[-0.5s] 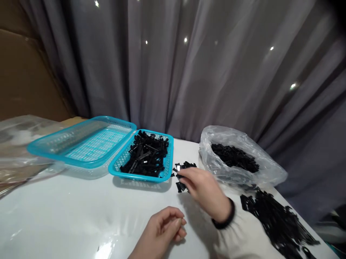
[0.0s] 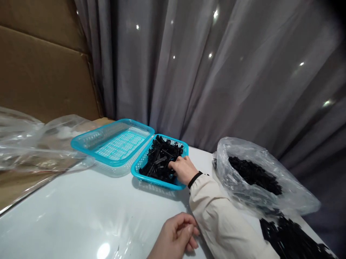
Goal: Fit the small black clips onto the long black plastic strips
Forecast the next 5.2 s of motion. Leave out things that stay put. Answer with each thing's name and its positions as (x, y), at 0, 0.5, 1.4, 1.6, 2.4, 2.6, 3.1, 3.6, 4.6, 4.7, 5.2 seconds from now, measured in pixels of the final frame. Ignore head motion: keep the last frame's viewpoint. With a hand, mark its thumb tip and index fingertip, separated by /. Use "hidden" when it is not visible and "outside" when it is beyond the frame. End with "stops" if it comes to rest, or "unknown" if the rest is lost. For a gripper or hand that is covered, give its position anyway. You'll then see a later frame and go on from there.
long black plastic strip: hidden (204, 217) (195, 227) (195, 224) (201, 229) (200, 227) (201, 232) (200, 227) (202, 232) (202, 233) (197, 218)
small white gear: hidden hidden hidden hidden hidden hidden hidden (204, 221) (203, 230) (203, 231) (196, 216)
left hand: (199, 221)/(198, 229) (198, 223)/(197, 207) (199, 215)/(195, 228) (198, 212)/(196, 221) (207, 227)/(203, 237) (205, 230)/(204, 238) (208, 236)/(209, 242) (206, 232)/(207, 237) unknown
right hand: (177, 172)/(171, 169) (208, 210)/(204, 203) (200, 223)/outside (202, 219)/(191, 247) (205, 215)/(205, 220) (214, 214)/(212, 222) (211, 225)/(207, 230) (219, 229)/(205, 223) (224, 220)/(221, 217) (237, 207)/(231, 205) (226, 217)/(221, 216)

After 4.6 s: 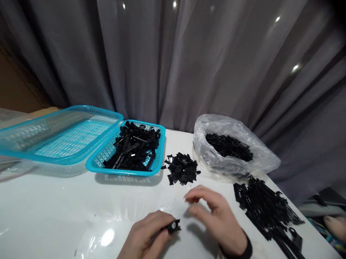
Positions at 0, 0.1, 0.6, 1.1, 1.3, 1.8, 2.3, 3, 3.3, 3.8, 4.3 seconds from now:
long black plastic strip: (169, 221) (169, 222) (165, 208) (169, 216) (170, 218) (172, 225) (172, 228) (172, 231) (167, 216) stops
small black clip: hidden hidden hidden hidden hidden hidden hidden hidden hidden (202, 175) (183, 208)
small white gear: (170, 219) (170, 220) (164, 205) (169, 214) (171, 216) (173, 224) (173, 227) (170, 218) (169, 215) stops
small white gear: hidden hidden hidden hidden (183, 212) (178, 222) (176, 225) (174, 227) (172, 214) stops
right hand: (192, 204)/(188, 201) (205, 187)/(200, 187) (199, 196)/(195, 196) (199, 193)/(196, 196) (186, 210)/(184, 211) (180, 224)/(178, 225) (176, 227)/(180, 226) (175, 232)/(176, 221) (199, 176)/(196, 175) (203, 176)/(199, 173) (188, 203)/(184, 207)

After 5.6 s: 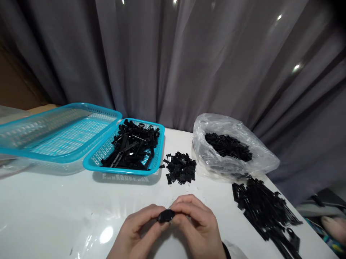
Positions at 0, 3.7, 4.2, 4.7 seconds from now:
left hand: (167, 219)/(170, 226) (155, 216)/(165, 209) (154, 219)/(165, 215) (161, 212)/(167, 206)
right hand: (176, 217)/(169, 214) (162, 160)/(154, 160) (144, 157)/(143, 161) (175, 215)/(172, 190)

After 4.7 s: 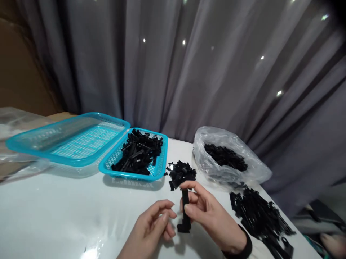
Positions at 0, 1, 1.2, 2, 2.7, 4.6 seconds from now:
long black plastic strip: (185, 211) (170, 214) (167, 215) (168, 214) (173, 216) hidden
left hand: (171, 209)/(174, 206) (174, 205)/(171, 215) (171, 201)/(170, 211) (173, 205)/(169, 217) (177, 219)/(176, 228) unknown
right hand: (186, 207)/(181, 189) (164, 227)/(165, 243) (171, 224)/(172, 236) (183, 198)/(181, 203) (185, 207)/(179, 213) (203, 192)/(200, 195)

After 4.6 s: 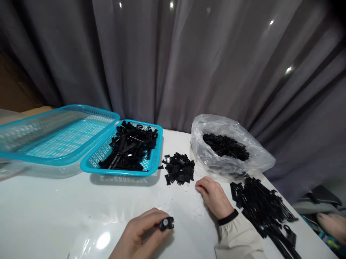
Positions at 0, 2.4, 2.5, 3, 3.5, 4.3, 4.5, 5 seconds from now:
small black clip: hidden hidden hidden hidden (186, 186) (198, 186) (201, 189) (185, 197)
right hand: (200, 185)/(197, 190) (190, 179)/(185, 174) (190, 177)/(185, 175) (189, 178)/(184, 175) (188, 182)/(185, 183) (199, 181)/(198, 184) (202, 182)/(202, 186) (187, 193)/(183, 198)

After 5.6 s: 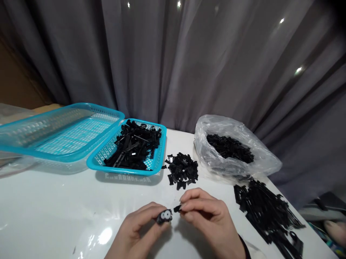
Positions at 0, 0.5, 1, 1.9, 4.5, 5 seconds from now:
long black plastic strip: (164, 217) (164, 219) (165, 222) (170, 210) hidden hidden
small black clip: (177, 209) (170, 215) (169, 219) (171, 217) hidden hidden
left hand: (168, 219)/(171, 227) (170, 220)/(176, 226) (169, 221)/(180, 221) unknown
right hand: (183, 215)/(181, 212) (174, 222)/(175, 204) (173, 227)/(170, 209) (182, 218)/(175, 201) (188, 145)/(185, 138) (129, 160)/(119, 166)

